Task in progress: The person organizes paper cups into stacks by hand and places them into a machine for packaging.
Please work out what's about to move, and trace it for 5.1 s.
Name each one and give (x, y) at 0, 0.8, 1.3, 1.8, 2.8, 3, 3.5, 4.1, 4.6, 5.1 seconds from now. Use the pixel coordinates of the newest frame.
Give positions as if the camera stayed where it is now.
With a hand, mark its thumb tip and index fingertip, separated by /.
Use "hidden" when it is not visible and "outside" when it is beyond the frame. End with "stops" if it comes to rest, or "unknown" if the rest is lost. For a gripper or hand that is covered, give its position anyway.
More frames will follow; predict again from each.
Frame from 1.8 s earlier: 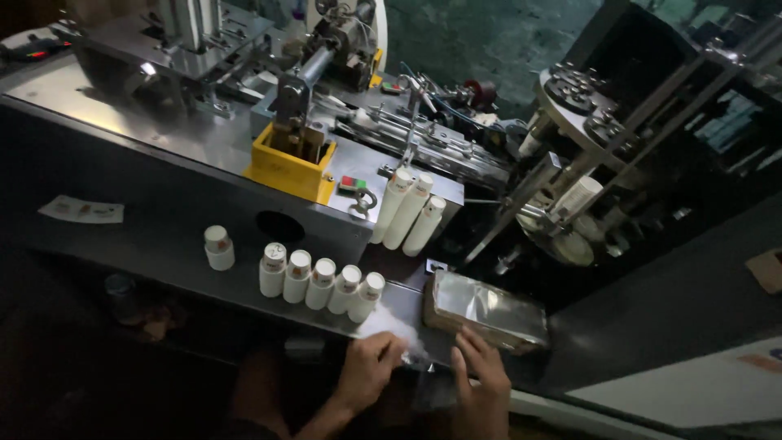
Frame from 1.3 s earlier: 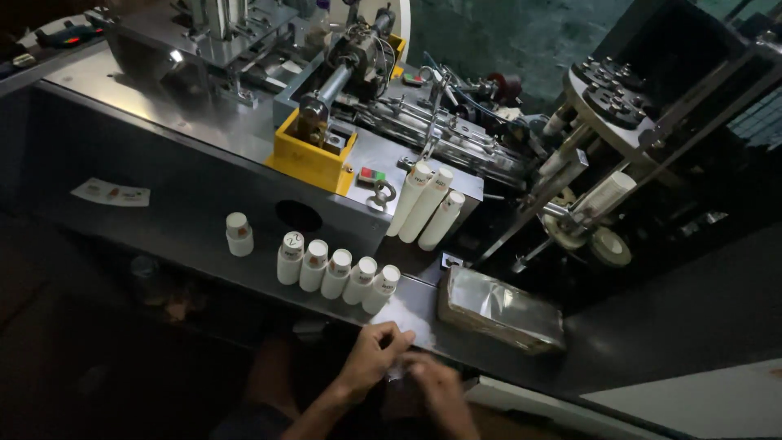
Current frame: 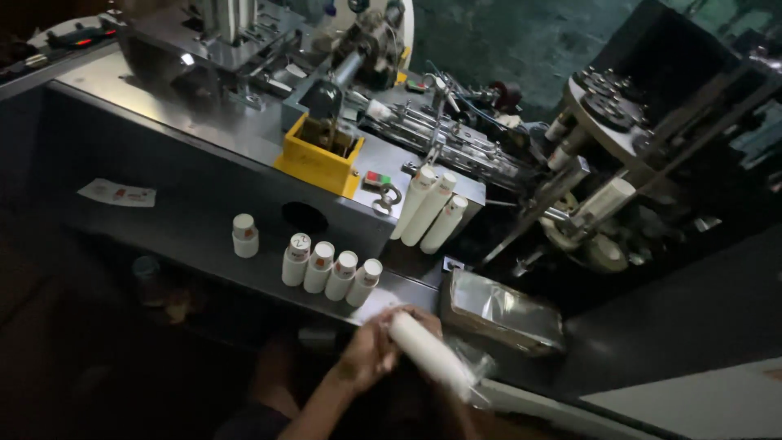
stack of white paper cups: (363, 282) (363, 282) (363, 282) (363, 282) (363, 282) (363, 282) (363, 282) (395, 313) (402, 369) hidden
clear plastic sleeve: hidden hidden (483, 290) (425, 355) (407, 368) (381, 379) (396, 317) (392, 313) (403, 368) hidden
left hand: (384, 311)/(408, 314) (407, 361)/(407, 349) (403, 363)/(405, 352) (412, 350)/(402, 356) (390, 344)/(389, 360) (387, 342)/(382, 346) (378, 291)/(382, 298) (369, 311)/(364, 312) (397, 309)/(394, 307) (407, 356)/(404, 348)
right hand: (406, 323)/(400, 325) (469, 423)/(462, 402) (496, 299)/(495, 293) (433, 360)/(441, 337) (423, 363)/(414, 346) (392, 385)/(389, 376) (412, 281)/(400, 284) (395, 317)/(394, 308) (408, 343)/(397, 342) (466, 375)/(474, 380)

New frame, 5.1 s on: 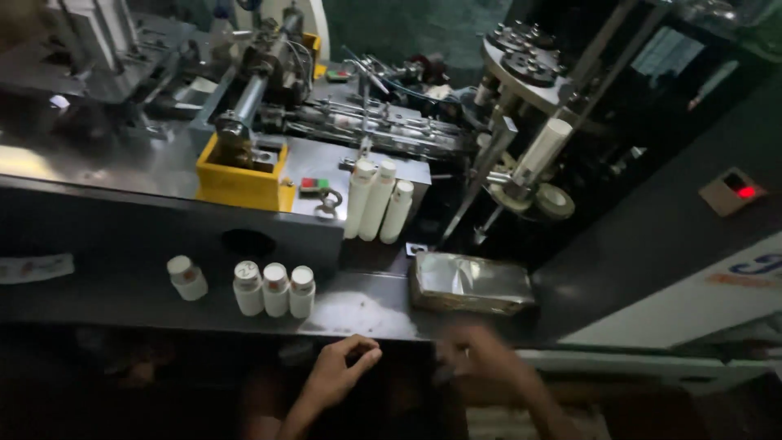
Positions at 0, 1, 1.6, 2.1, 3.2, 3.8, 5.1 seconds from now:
clear plastic sleeve: hidden (382, 365) (361, 393) (337, 299) hidden hidden hidden
clear plastic sleeve: hidden hidden hidden hidden hidden (442, 267) (326, 337)
left hand: (381, 355)/(377, 346) (386, 345)/(378, 360) (348, 373)/(346, 383) (301, 286)/(301, 293) (394, 372)/(393, 359) (374, 361)/(372, 352) (302, 324)/(307, 332)
right hand: (445, 355)/(453, 358) (388, 363)/(389, 332) (369, 371)/(365, 379) (331, 275)/(326, 275) (429, 399)/(426, 375) (458, 268)/(459, 262) (344, 296)/(339, 312)

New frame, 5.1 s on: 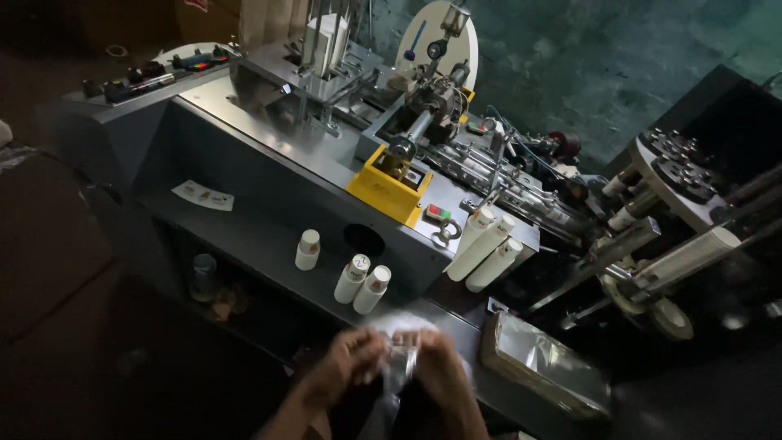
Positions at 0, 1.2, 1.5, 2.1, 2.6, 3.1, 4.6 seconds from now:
stack of white paper cups: (371, 290) (423, 426) hidden hidden hidden hidden hidden
long stack of white paper cups: (687, 258) hidden hidden outside (415, 313) (380, 318) (394, 333)
clear plastic sleeve: (398, 367) (424, 420) hidden hidden hidden hidden hidden
left hand: (381, 345)/(381, 355) (417, 373)/(421, 372) (429, 424)/(436, 409) (339, 390)/(335, 384) (353, 315)/(357, 277) (368, 355)/(352, 314) (318, 271)/(278, 245)
right hand: (430, 336)/(419, 349) (410, 416)/(422, 388) outside (772, 212)/outside (443, 363)/(445, 323) (373, 356)/(372, 329) (392, 344)/(397, 326)

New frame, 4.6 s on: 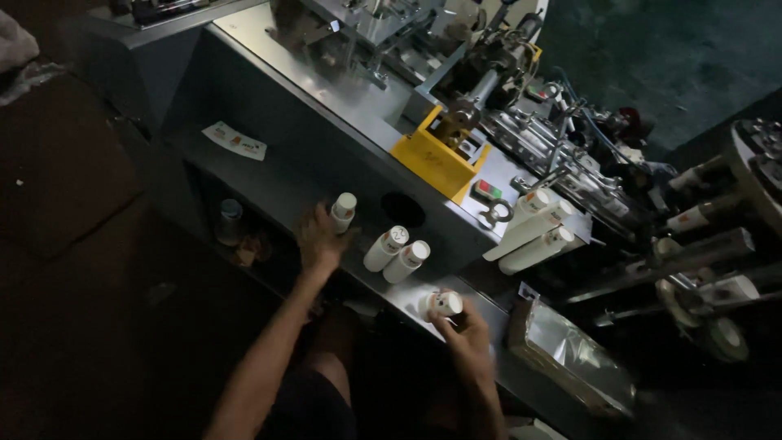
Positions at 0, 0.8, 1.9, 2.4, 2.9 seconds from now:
long stack of white paper cups: (440, 306) (434, 295) (431, 270) hidden hidden
tall stack of white paper cups: (535, 252) (535, 252) (548, 265) (461, 252) (468, 266)
left hand: (358, 227)/(319, 197) (417, 340)/(399, 279) (385, 350)/(381, 325) (422, 328)/(420, 303) (432, 328)/(427, 306)
right hand: (433, 314)/(439, 295) (423, 319)/(426, 296) (498, 271)/(512, 264) (435, 281)/(441, 257) (435, 290)/(441, 262)

